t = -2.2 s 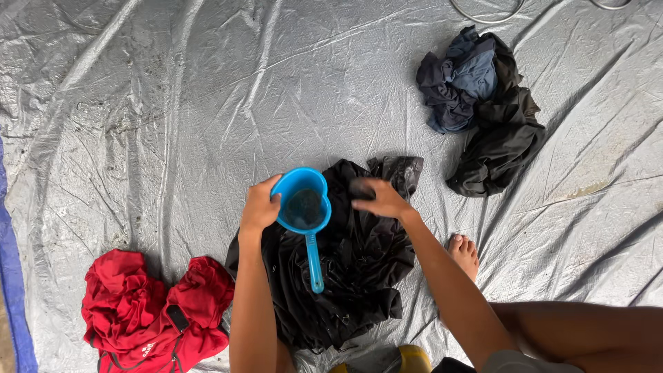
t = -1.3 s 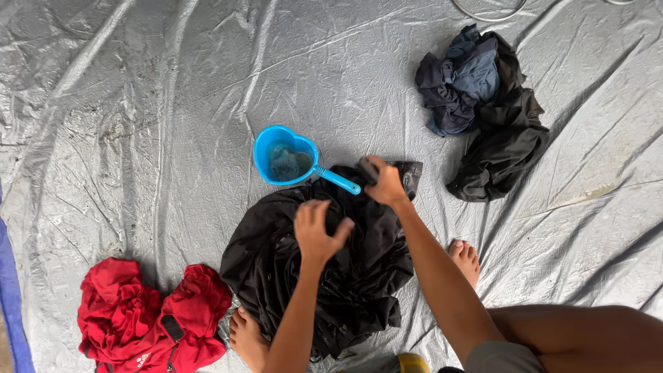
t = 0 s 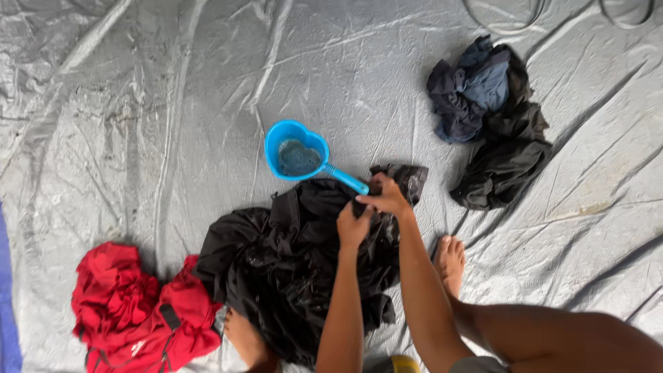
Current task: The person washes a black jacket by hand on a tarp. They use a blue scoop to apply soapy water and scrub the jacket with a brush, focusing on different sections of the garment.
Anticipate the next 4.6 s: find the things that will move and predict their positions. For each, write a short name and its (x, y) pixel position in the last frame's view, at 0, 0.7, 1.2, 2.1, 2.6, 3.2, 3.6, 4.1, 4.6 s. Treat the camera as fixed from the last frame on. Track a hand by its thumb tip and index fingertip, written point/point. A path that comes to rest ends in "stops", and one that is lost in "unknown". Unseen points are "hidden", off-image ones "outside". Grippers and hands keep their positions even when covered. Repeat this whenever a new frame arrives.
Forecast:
dark scrub brush: (374, 188) (369, 160) (402, 185) (390, 155) (386, 163) (395, 146) (385, 135) (282, 154) (306, 123)
black jacket: (300, 264) (304, 259) (310, 258) (314, 254) (313, 259) (314, 246) (313, 247) (304, 252) (303, 256)
left hand: (374, 205)/(366, 202) (346, 189)/(329, 170) (347, 187)/(322, 160) (365, 219)/(361, 198) (368, 219)/(353, 224) (356, 199)/(349, 195) (345, 204)/(343, 183) (359, 219)/(345, 197) (361, 218)/(353, 202)
right hand: (352, 205)/(365, 188) (352, 174)/(372, 156) (392, 206)/(406, 191) (364, 168)/(391, 169) (365, 184)/(384, 176) (371, 153)/(396, 146) (362, 145)/(390, 138) (292, 159)/(286, 147) (304, 142)/(304, 116)

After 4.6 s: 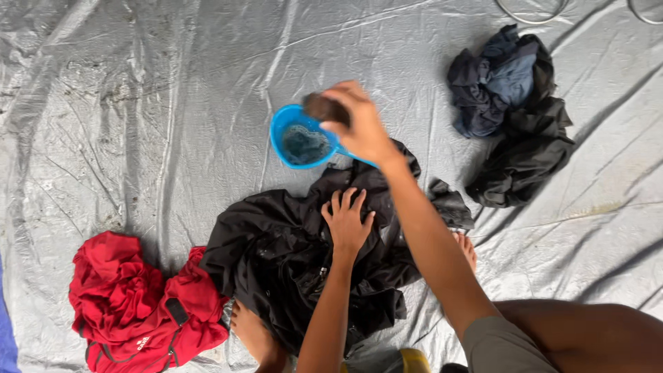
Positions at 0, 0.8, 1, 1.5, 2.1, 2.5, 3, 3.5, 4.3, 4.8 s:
dark scrub brush: (326, 110) (391, 142) (365, 215) (375, 166) (399, 135) (385, 201) (417, 160) (426, 148) (400, 157) (372, 146)
left hand: (376, 212)/(367, 195) (385, 236)/(379, 212) (384, 233)/(375, 211) (381, 243)/(376, 212) (379, 243)/(377, 212) (373, 231)/(362, 203) (377, 252)/(361, 207) (377, 253)/(361, 206) (363, 255)/(362, 207) (392, 231)/(381, 196)
right hand: (323, 131)/(324, 102) (382, 155)/(377, 137) (367, 226)/(344, 224) (367, 171)/(350, 163) (387, 140)/(382, 125) (385, 207)/(375, 193) (407, 165)/(405, 146) (419, 147)/(428, 128) (391, 165)/(383, 148) (362, 154)/(351, 143)

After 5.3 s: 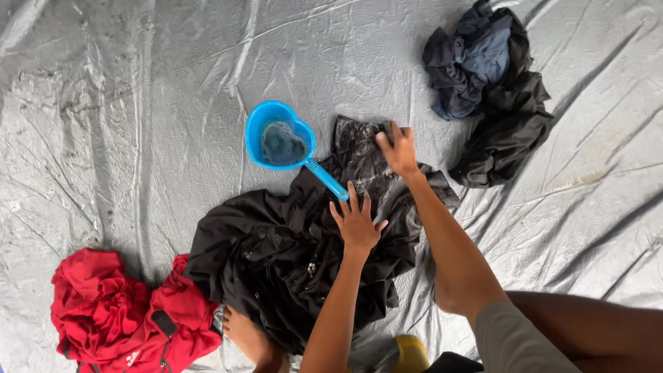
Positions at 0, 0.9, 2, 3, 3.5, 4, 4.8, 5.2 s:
dark scrub brush: (387, 134) (368, 172) (355, 204) (367, 144) (351, 157) (374, 182) (394, 175) (360, 202)
black jacket: (308, 247) (309, 250) (309, 253) (307, 253) (304, 254) (309, 250) (312, 255) (311, 268)
left hand: (391, 221)/(367, 193) (349, 219)/(334, 209) (350, 232)/(336, 238) (352, 230)/(330, 236) (350, 231)/(332, 242) (351, 226)/(338, 240) (370, 223)/(375, 217) (336, 262)/(310, 272)
right hand: (372, 133)/(388, 117) (364, 195)/(359, 178) (346, 214)/(330, 206) (354, 147)/(358, 131) (341, 162)/(341, 147) (360, 196)/(361, 167) (393, 186)/(389, 162) (356, 210)/(355, 186)

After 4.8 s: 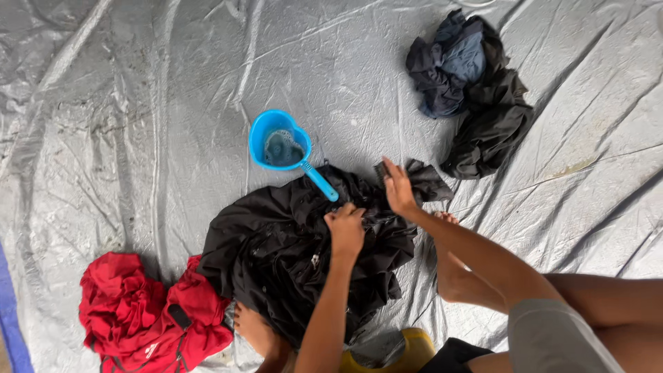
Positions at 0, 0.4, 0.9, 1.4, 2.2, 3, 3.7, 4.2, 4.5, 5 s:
dark scrub brush: (384, 172) (354, 198) (346, 185) (356, 185) (312, 170) (293, 171) (345, 170) (358, 167) (366, 153) (326, 188)
black jacket: (313, 251) (311, 261) (316, 258) (311, 245) (311, 240) (311, 242) (312, 238) (311, 236) (311, 238) (315, 232)
left hand: (365, 218)/(370, 212) (333, 254)/(311, 265) (350, 244)/(313, 203) (351, 195)/(332, 155) (352, 238)/(299, 209) (352, 241)/(290, 209) (350, 243)/(291, 210) (334, 223)/(308, 212) (355, 173)/(363, 167) (266, 154)/(270, 165)
right hand: (384, 182)/(379, 160) (350, 205)/(348, 183) (339, 195)/(332, 179) (349, 196)/(342, 177) (307, 180)/(292, 170) (282, 182)/(276, 162) (337, 183)/(328, 171) (352, 178)/(340, 163) (362, 156)/(359, 140) (316, 216)/(312, 175)

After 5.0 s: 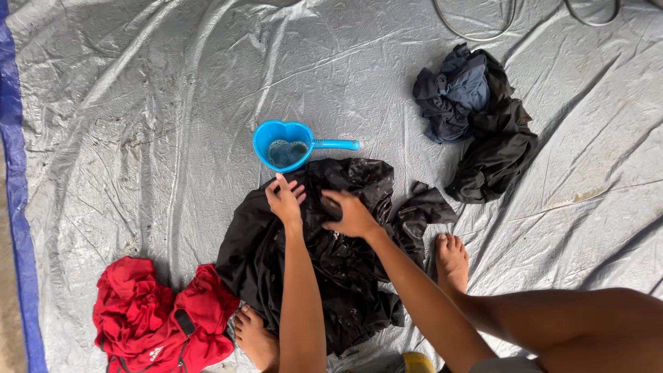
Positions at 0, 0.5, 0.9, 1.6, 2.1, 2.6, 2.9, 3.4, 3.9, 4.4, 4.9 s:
blue heart-shaped scoop: (288, 145) (288, 145) (283, 144) (296, 175) (340, 203) (365, 213) (369, 205) (395, 198) (395, 199) (394, 200) (391, 203)
dark scrub brush: (331, 206) (352, 181) (334, 188) (315, 183) (329, 204) (356, 209) (359, 202) (384, 194) (383, 194) stops
black jacket: (319, 251) (319, 251) (319, 251) (319, 251) (319, 251) (318, 244) (318, 239) (317, 201) (315, 202) (310, 198) (308, 196)
left hand: (277, 173)/(281, 183) (306, 188)/(303, 179) (281, 166)/(283, 178) (305, 210)/(303, 217) (332, 227)/(329, 230) (355, 268)/(288, 246) (345, 267)/(294, 220) (309, 220)/(310, 173) (285, 258)/(280, 235) (309, 261)/(268, 211) (329, 230)/(314, 194)
right hand: (321, 233)/(319, 194) (351, 192)/(348, 166) (328, 194)/(327, 168) (306, 191)/(314, 169) (334, 222)/(323, 198) (354, 225)/(341, 208) (357, 213)/(346, 201) (382, 207)/(375, 183) (385, 211)/(373, 206) (381, 204)/(370, 186) (368, 192)/(373, 186)

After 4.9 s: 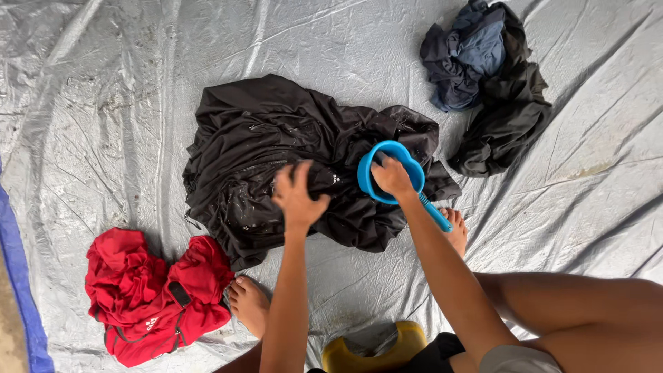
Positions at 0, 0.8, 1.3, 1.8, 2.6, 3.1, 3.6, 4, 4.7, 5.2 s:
blue heart-shaped scoop: (394, 175) (417, 182) (408, 171) (410, 149) (419, 158) stops
dark scrub brush: (380, 164) (410, 183) (391, 163) (392, 148) (409, 161) stops
black jacket: (306, 168) (301, 166) (304, 166) (310, 158) (309, 161) (307, 159) (304, 157) (305, 166) (303, 183) (308, 180)
left hand: (328, 204)/(312, 166) (361, 217)/(332, 170) (375, 209)/(369, 160) (377, 189)/(372, 147) (293, 207)/(288, 207) (274, 266)/(242, 240) (267, 261)/(260, 239) (247, 291)/(242, 282) (277, 168)/(262, 148) (306, 169)/(285, 127)
right hand: (370, 164)/(375, 156) (411, 200)/(415, 199) (390, 174)/(391, 170) (394, 164)/(395, 150) (328, 208)/(351, 185) (376, 225)/(369, 193) (369, 206)/(354, 190) (386, 219)/(385, 222) (318, 153)/(316, 135) (347, 142)/(360, 105)

